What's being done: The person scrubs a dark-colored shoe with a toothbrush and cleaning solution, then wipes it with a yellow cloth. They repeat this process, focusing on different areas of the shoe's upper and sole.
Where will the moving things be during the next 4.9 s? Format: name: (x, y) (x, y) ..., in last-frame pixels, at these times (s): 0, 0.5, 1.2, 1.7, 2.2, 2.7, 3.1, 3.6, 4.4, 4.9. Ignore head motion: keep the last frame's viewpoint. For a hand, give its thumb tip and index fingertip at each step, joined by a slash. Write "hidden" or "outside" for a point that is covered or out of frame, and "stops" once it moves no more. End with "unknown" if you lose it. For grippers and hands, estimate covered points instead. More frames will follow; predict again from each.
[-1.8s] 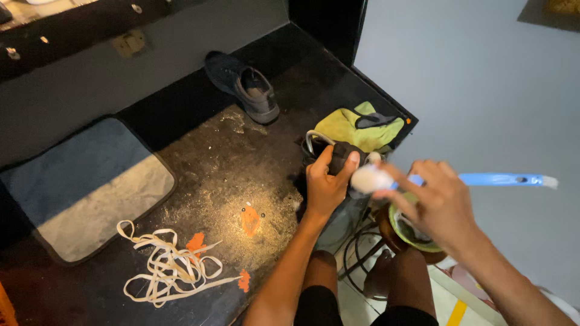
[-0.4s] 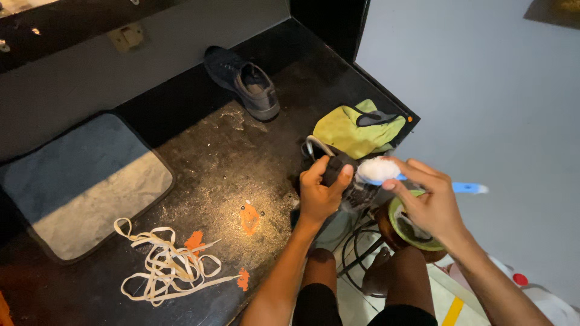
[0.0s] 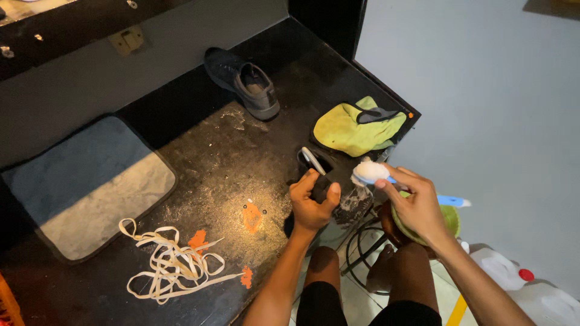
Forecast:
dark shoe with white heel loop: (331, 188) (328, 189) (314, 183) (320, 182) (331, 171) (339, 163) (343, 168) (346, 180) (336, 191) (329, 187)
blue long-handled brush: (412, 189) (408, 191) (394, 202) (407, 203) (422, 195) (445, 194) (456, 186) (425, 189) (409, 205) (405, 215)
left hand: (336, 187)/(322, 199) (327, 195)/(315, 200) (307, 186)/(305, 198) (317, 185)/(312, 196) (333, 163)/(325, 181) (352, 155)/(344, 172) (356, 158)/(348, 171) (352, 183)/(338, 193) (337, 205)/(320, 216) (325, 197)/(313, 206)
right hand: (378, 187)/(377, 169) (372, 190)/(370, 173) (366, 207)/(374, 189) (368, 205)/(376, 186) (376, 203)/(381, 183) (378, 205)/(378, 183) (396, 187)/(399, 165) (389, 185)/(389, 166) (383, 208)/(376, 191) (384, 213)/(382, 196)

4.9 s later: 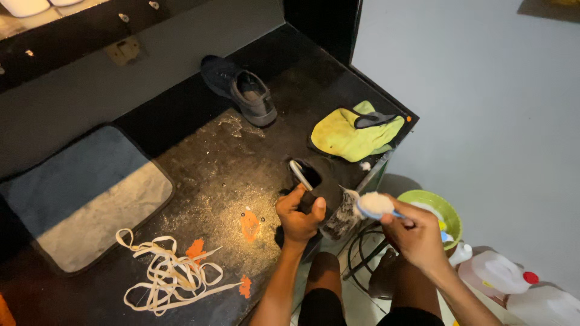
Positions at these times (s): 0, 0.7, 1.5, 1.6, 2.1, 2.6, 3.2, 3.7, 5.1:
dark shoe with white heel loop: (326, 195) (331, 184) (327, 166) (326, 166) (330, 162) (336, 158) (342, 167) (346, 169) (329, 196)
blue long-handled brush: (403, 221) (403, 218) (396, 187) (399, 186) (411, 189) (441, 187) (440, 169) (475, 160) (408, 207)
left hand: (322, 205)/(310, 214) (329, 178)/(320, 197) (317, 145)/(311, 166) (318, 145)/(312, 167) (323, 142)/(317, 166) (337, 137)/(334, 157) (345, 151)/(341, 167) (350, 157)/(334, 180) (319, 203)/(312, 212)
right hand: (383, 220)/(380, 203) (373, 216)/(381, 205) (370, 184)/(372, 192) (369, 184)/(379, 177) (364, 201)/(368, 179) (372, 198)/(362, 176) (384, 178)/(383, 151) (389, 172)/(392, 144) (372, 209)/(370, 188)

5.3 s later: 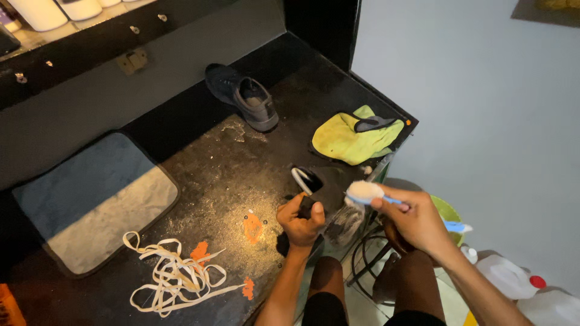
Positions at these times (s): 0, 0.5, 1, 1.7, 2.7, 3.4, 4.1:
dark shoe with white heel loop: (330, 199) (330, 201) (331, 195) (339, 171) (338, 158) (340, 167) (348, 162)
blue long-handled brush: (410, 210) (407, 215) (401, 215) (399, 211) (363, 169) hidden (418, 177)
left hand: (320, 211)/(315, 213) (320, 216)/(308, 226) (322, 212)/(305, 226) (330, 157)/(326, 179) (334, 138)/(332, 164) (331, 147)/(327, 178) (340, 150)/(332, 158)
right hand: (373, 210)/(369, 192) (374, 222)/(368, 202) (378, 219)/(368, 205) (350, 219)/(354, 198) (368, 197)/(364, 176) (382, 160)/(388, 138) (398, 177)/(401, 167)

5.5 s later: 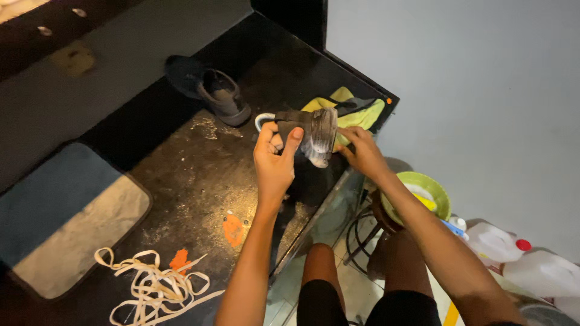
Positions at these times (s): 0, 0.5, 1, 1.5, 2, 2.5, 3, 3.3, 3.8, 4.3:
dark shoe with white heel loop: (306, 140) (283, 142) (277, 139) (282, 142) (288, 145) (290, 143) (299, 141) (295, 141) (297, 142) (321, 166)
yellow and gray cloth: (349, 115) (325, 93) (274, 156) (269, 162) (265, 157) (295, 122) (311, 156) (330, 163) (296, 180) (302, 223)
left hand: (297, 135)/(288, 140) (278, 136)/(267, 141) (278, 134)/(268, 138) (287, 140)/(274, 148) (291, 143)/(276, 155) (285, 142)/(271, 152) (292, 138)/(278, 148) (282, 139)/(269, 147) (307, 142)/(295, 146) (321, 164)/(319, 164)
right hand: (334, 150)/(333, 131) (368, 85)/(366, 78) (289, 158)/(299, 131) (329, 121)/(315, 118) (310, 129)/(307, 117) (330, 131)/(343, 102) (330, 169)/(322, 161) (349, 177)/(346, 163) (316, 108)/(319, 125) (368, 149)/(356, 175)

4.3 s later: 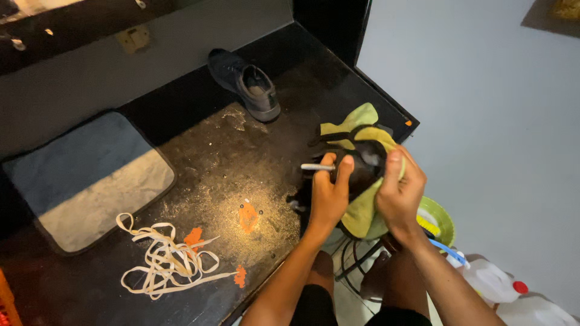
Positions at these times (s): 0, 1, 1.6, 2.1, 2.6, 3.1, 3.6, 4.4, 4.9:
dark shoe with white heel loop: (349, 168) (323, 178) (318, 180) (318, 181) (317, 181) (317, 177) (317, 178) (323, 175) (312, 174)
yellow and gray cloth: (372, 186) (345, 178) (345, 195) (344, 211) (338, 168) (346, 247) (332, 190) (342, 216) (344, 196)
left hand: (350, 165)/(346, 167) (325, 204)/(324, 198) (324, 212)/(324, 209) (320, 213)/(320, 210) (313, 206)/(315, 205) (308, 204)/(311, 204) (316, 204)/(319, 204) (317, 208)/(321, 208) (312, 196)/(315, 197)
right hand: (399, 156)/(383, 179) (335, 181)/(331, 181) (333, 163)/(334, 148) (336, 216)/(333, 206) (333, 174)/(331, 172) (361, 224)/(362, 243) (330, 206)/(328, 199) (332, 242)/(330, 221) (350, 178)/(346, 176)

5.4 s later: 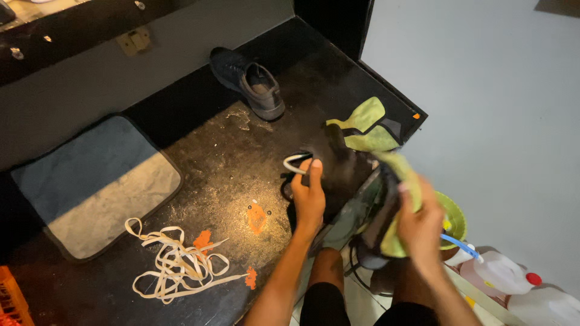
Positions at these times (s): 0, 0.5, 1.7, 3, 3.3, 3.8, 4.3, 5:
dark shoe with white heel loop: (328, 177) (330, 179) (353, 147) (325, 173) (332, 171) (354, 171) stops
yellow and gray cloth: (391, 206) (343, 160) (393, 143) (385, 85) (362, 128) stops
left hand: (317, 170)/(323, 169) (325, 180)/(330, 175) (321, 205)/(305, 174) (353, 183)/(314, 128) (361, 193)/(326, 131) (376, 197)/(348, 139) (377, 198)/(348, 138) (374, 200)/(345, 142)
right hand: (404, 193)/(411, 178) (342, 174)/(337, 165) (367, 145)/(385, 121) (382, 92)/(385, 82) (371, 152)/(370, 146) (426, 234)/(427, 231) (423, 223)/(427, 220) (422, 221)/(421, 217)

